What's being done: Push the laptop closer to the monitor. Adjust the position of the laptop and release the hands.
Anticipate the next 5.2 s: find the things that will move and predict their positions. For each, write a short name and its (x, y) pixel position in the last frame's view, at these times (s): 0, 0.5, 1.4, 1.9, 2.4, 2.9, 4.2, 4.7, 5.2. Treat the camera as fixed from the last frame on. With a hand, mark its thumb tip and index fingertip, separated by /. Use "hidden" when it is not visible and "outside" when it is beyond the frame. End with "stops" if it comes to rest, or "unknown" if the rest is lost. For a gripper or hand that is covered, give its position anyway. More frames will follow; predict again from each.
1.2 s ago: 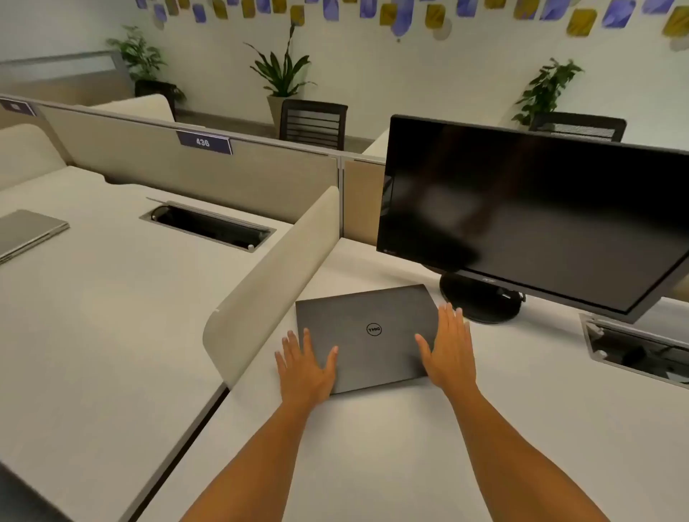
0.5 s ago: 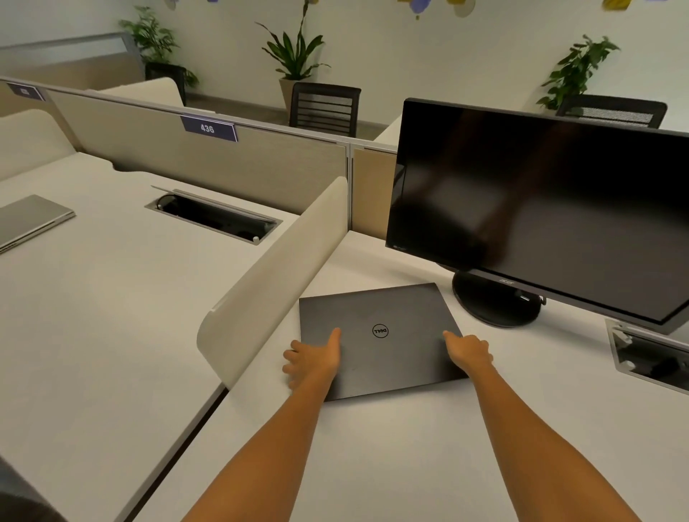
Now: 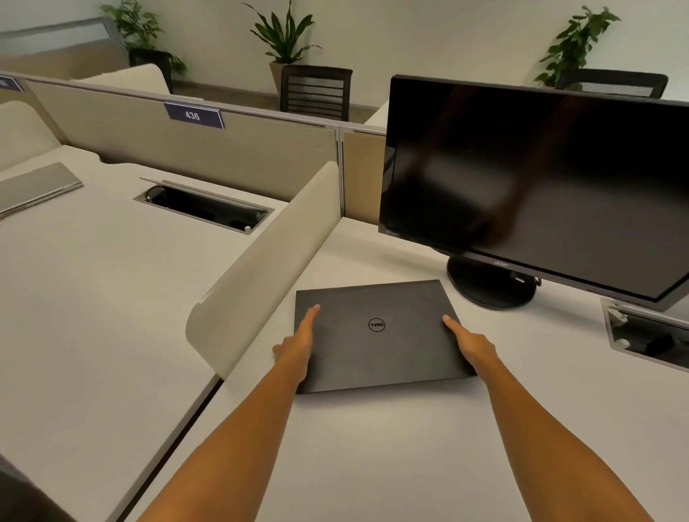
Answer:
dark gray Dell laptop: (378, 332) (396, 356) (462, 470) (466, 502) (466, 500) (465, 504) outside stops
left hand: (317, 302)/(292, 340) (333, 329)/(310, 354) (401, 447)/(364, 442) (406, 463)/(356, 476) (396, 453)/(351, 451) (400, 476)/(365, 400) (393, 516)/(360, 430) stops
right hand: (445, 316)/(463, 340) (476, 353)/(482, 386) (578, 514)/(590, 512) outside outside outside/(599, 497) outside outside outside

